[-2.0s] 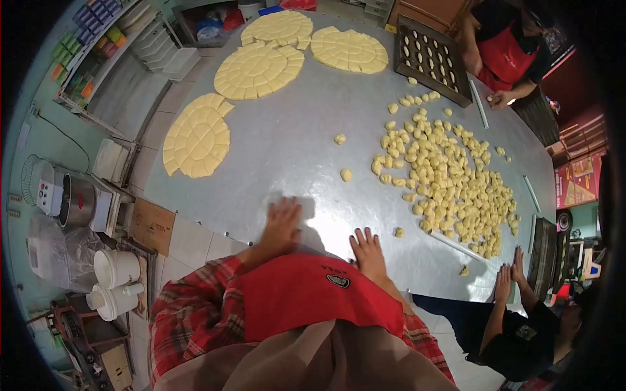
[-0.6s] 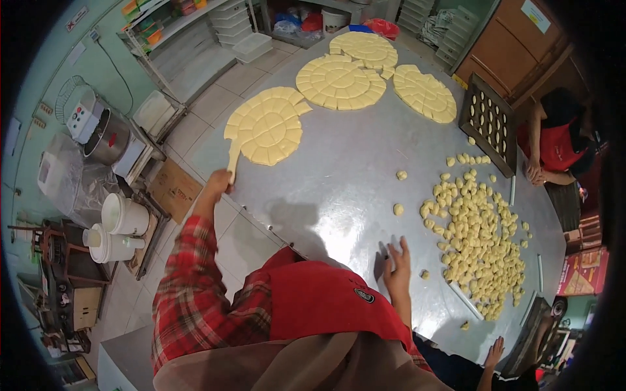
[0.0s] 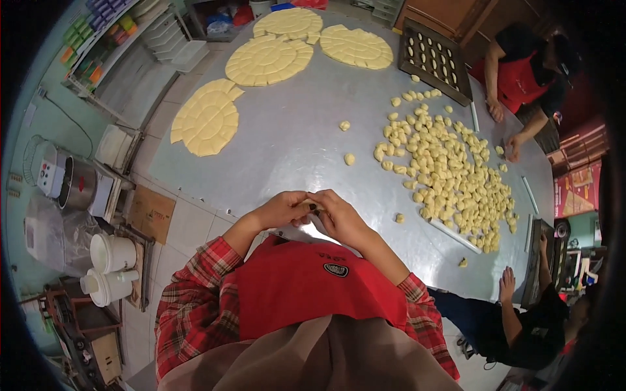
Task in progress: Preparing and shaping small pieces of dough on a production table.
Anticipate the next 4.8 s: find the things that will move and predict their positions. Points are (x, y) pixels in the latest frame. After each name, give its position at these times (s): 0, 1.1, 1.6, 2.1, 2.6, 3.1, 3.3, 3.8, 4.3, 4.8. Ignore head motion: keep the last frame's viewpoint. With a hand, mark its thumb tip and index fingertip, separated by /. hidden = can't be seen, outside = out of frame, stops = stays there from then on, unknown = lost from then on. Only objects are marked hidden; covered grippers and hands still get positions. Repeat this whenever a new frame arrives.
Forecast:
small dough piece: (177, 135) (177, 135) (178, 124) (175, 151) (268, 201) (330, 212) (342, 220) (341, 213) hidden hidden
left hand: (310, 208)/(314, 208) (276, 173)/(278, 165) (183, 133)/(176, 126) (177, 161)/(178, 158) (266, 203)/(271, 207) (329, 214)/(332, 221) (337, 219)/(340, 222) (339, 216)/(339, 213) (330, 193)/(336, 172) (334, 200)/(343, 187)
right hand: (320, 213)/(311, 192) (359, 221)/(358, 208) (459, 159)/(461, 158) (309, 181)/(302, 170) (275, 187)/(267, 179) (332, 226)/(331, 209) (348, 231)/(349, 224) (351, 227)/(354, 225) (350, 207)/(356, 189) (351, 204)/(356, 187)

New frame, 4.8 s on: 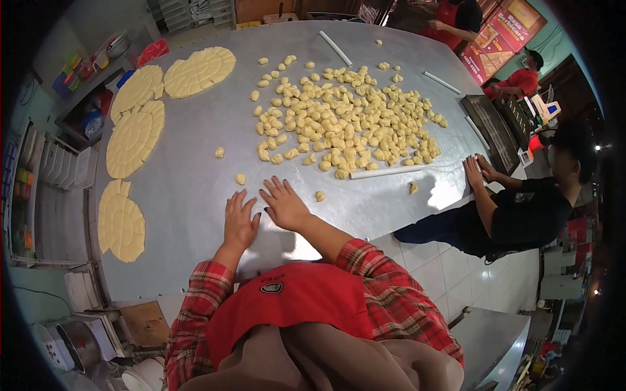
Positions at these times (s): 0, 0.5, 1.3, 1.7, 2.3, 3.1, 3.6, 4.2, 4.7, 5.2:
small dough piece: hidden (98, 243) (104, 248) (117, 288) (187, 249) (202, 238) (209, 232) hidden hidden hidden
small dough piece: hidden hidden hidden hidden hidden hidden hidden (97, 236) (105, 224) (100, 252)
left hand: (256, 221)/(254, 205) (221, 239)/(229, 234) (113, 249)/(109, 248) (126, 291)/(127, 286) (209, 244)/(212, 244) (226, 214)/(229, 198) (214, 230)/(214, 221) (139, 241)/(139, 236) (113, 228)/(106, 229) (96, 260)/(97, 258)
right hand: (272, 214)/(265, 197) (260, 208)/(258, 205) (233, 221)/(223, 207) (229, 222)/(219, 210) (217, 251)/(216, 244) (264, 234)/(267, 215) (259, 246)/(258, 228) (341, 87)/(339, 65) (230, 219)/(220, 207) (234, 217)/(223, 208)

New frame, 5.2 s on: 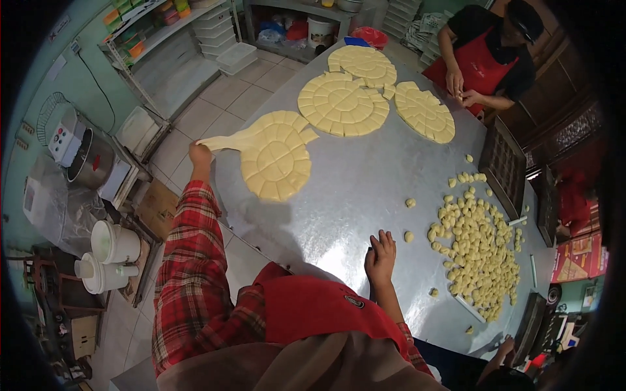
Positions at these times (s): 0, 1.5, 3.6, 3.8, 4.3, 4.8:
small dough piece: (214, 144) (378, 299) hidden hidden hidden hidden
small dough piece: hidden hidden (265, 130) (262, 127) (234, 115) (273, 141)
left hand: (200, 143)/(202, 142) (370, 286)/(365, 292) (262, 133)/(256, 128) (262, 132)/(257, 130) (221, 108)/(220, 109) (269, 144)/(271, 147)
right hand: (373, 250)/(372, 237) (372, 296)/(378, 277) (342, 232)/(344, 217) (294, 194)/(291, 179) (259, 165)/(261, 146) (279, 136)/(279, 121)

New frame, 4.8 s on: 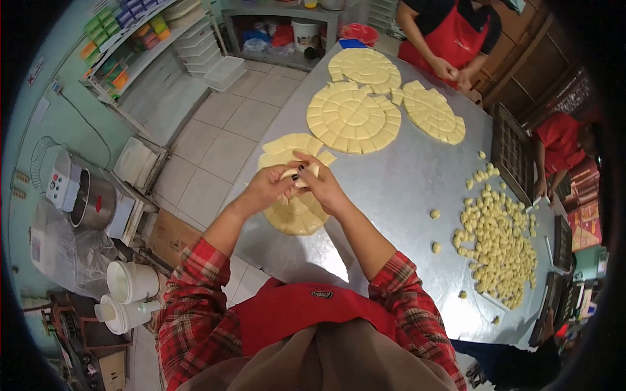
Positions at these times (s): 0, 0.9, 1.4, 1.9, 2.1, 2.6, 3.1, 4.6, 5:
small dough piece: hidden hidden hidden (277, 147) (266, 143) (245, 135) (233, 95) hidden (423, 212)
left hand: (293, 179)/(296, 181) (384, 273)/(393, 259) (400, 262)/(410, 252) (381, 253)/(385, 249) (300, 157)/(303, 142) (262, 135)/(260, 135) (238, 96)/(235, 91) (398, 233)/(403, 218) (400, 230)/(402, 206)
right hand: (302, 169)/(299, 150) (408, 309)/(421, 291) (408, 282)/(420, 266) (409, 258)/(406, 252) (463, 245)/(472, 233) (404, 261)/(407, 248) (401, 261)/(404, 249) (427, 270)/(433, 257) (450, 275)/(458, 263)

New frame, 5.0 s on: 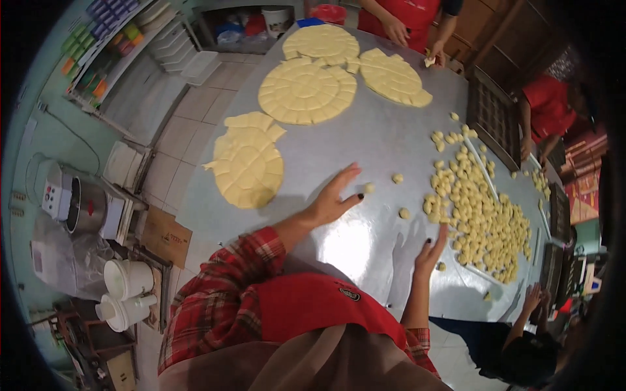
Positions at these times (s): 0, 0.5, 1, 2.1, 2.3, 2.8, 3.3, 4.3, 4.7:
small dough piece: (235, 121) (246, 123) (246, 66) hidden hidden hidden hidden hidden hidden
small dough piece: hidden hidden (258, 120) (258, 120) (258, 120) (258, 120) (256, 120) (342, 141) (388, 259)
left hand: (352, 195)/(352, 170) (243, 129)/(240, 117) (245, 73)/(245, 74) (367, 226)/(376, 206) (337, 236)/(348, 224) (333, 246)/(341, 231) (249, 120)/(250, 107) (338, 152)/(342, 131) (377, 257)/(376, 256)
right hand: (423, 242)/(431, 229) (387, 247)/(393, 232) (385, 246)/(392, 230) (387, 242)/(398, 227) (386, 271)/(393, 257) (417, 226)/(416, 221) (391, 211)/(390, 197) (361, 219)/(366, 199) (382, 267)/(393, 246)

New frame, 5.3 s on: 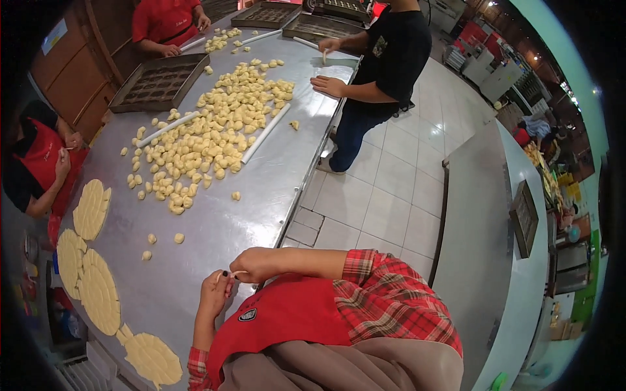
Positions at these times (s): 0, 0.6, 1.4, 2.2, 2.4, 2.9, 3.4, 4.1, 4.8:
small dough piece: (122, 337) (122, 337) (124, 332) (140, 302) (172, 309) hidden hidden hidden hidden
small dough piece: (127, 332) (127, 332) (127, 332) (127, 332) (127, 332) (127, 332) (127, 332) (129, 324) (191, 306)
left hand: (223, 273)/(229, 282) (183, 285)/(171, 274) (130, 334)/(123, 332) (138, 312)/(140, 310) (174, 307)/(180, 303) (207, 304)/(191, 294) (210, 291)/(200, 277) (137, 327)/(126, 329) (197, 303)/(202, 306)
right hand: (243, 274)/(243, 270) (225, 251)/(212, 239) (172, 177)/(159, 166) (175, 305)/(152, 302) (183, 314)/(166, 307) (253, 252)/(238, 241) (243, 260)/(225, 252) (169, 182)/(154, 170) (204, 304)/(198, 300)

